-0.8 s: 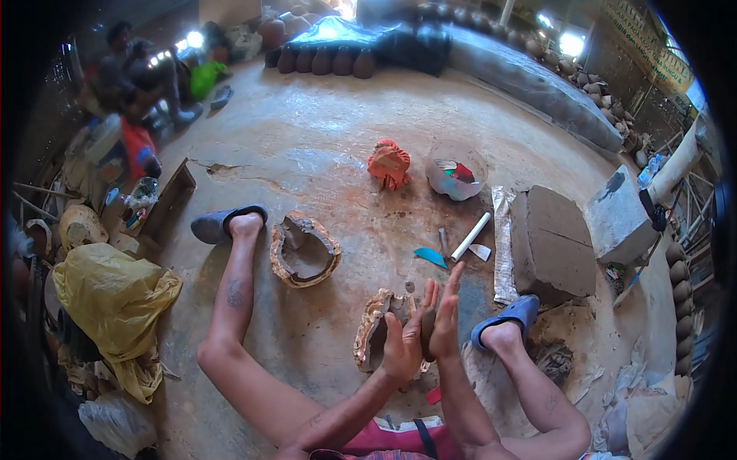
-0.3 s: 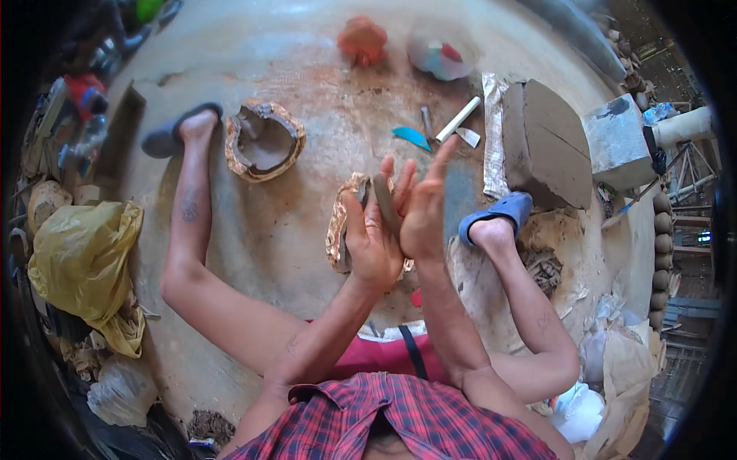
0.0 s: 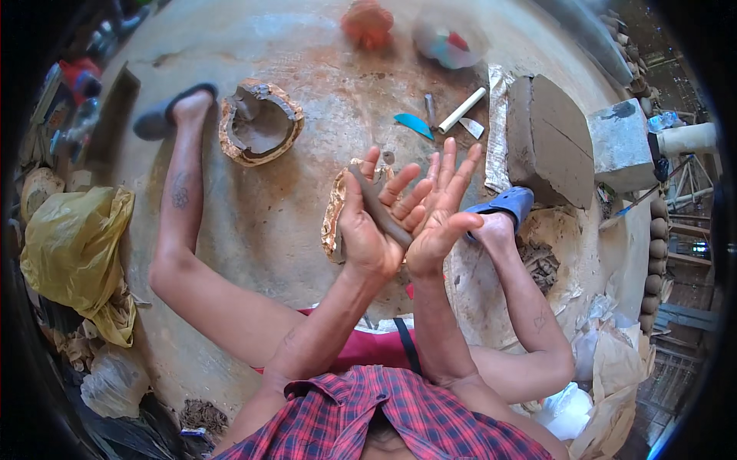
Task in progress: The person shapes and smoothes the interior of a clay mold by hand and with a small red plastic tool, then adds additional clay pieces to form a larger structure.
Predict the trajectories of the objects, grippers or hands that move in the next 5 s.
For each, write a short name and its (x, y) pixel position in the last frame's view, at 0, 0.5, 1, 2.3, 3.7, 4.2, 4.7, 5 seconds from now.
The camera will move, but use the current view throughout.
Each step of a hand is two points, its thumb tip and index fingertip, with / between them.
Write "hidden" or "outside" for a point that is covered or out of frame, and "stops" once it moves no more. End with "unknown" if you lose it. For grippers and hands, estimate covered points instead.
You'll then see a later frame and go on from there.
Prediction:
rolled clay coil: (379, 207) (371, 200) (359, 156) (366, 176) hidden hidden hidden hidden
clay-lined mold half: (348, 216) (348, 216) (348, 216) (355, 213) (361, 215) (365, 212) stops
red plastic scraper: (410, 290) (410, 290) (410, 290) (410, 290) (410, 290) (410, 290) (422, 282) (439, 267)
left hand: (333, 174)/(372, 149) (322, 170)/(380, 140) (345, 199)/(323, 171) (354, 191)/(356, 186) (361, 180)/(358, 185) (368, 178)/(356, 182) (386, 179)/(373, 173) (393, 173)/(380, 160)
right hand: (493, 234)/(488, 148) (398, 164)/(427, 130) (358, 156)/(360, 138) (362, 176)/(364, 160) (393, 164)/(398, 161) (554, 242)/(563, 246) (435, 285)/(431, 272) (448, 273)/(451, 267)

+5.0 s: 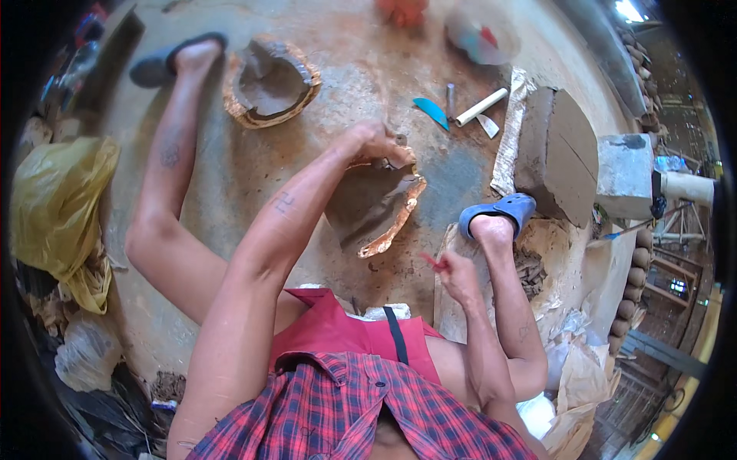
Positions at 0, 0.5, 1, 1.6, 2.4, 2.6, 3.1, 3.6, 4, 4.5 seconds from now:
clay-lined mold half: (375, 201) (360, 201) (362, 196) (365, 201) (373, 189) (373, 189) (373, 189) (357, 188) (350, 199) (363, 212)
red plastic scraper: (435, 263) (337, 188) (332, 199) (370, 241) (388, 283) stops
thin scrap of clay: hidden hidden hidden (348, 241) (357, 246) (409, 241) hidden hidden hidden hidden
left hand: (404, 160)/(391, 143) (344, 224)/(322, 215) (377, 248)/(370, 231) (366, 242)/(363, 229) (383, 267)/(378, 229) (425, 265)/(417, 216) (389, 266)/(381, 255) (323, 230)/(334, 227) (286, 193)/(282, 186) (308, 185)/(320, 199)
right hand: (441, 269)/(444, 263) (355, 200)/(355, 192) (343, 207)/(351, 207) (379, 243)/(384, 236) (365, 244)/(368, 215) (423, 241)/(427, 217) (524, 236)/(534, 234) (407, 159)/(402, 158) (395, 195)/(384, 204) (413, 190)/(411, 204)

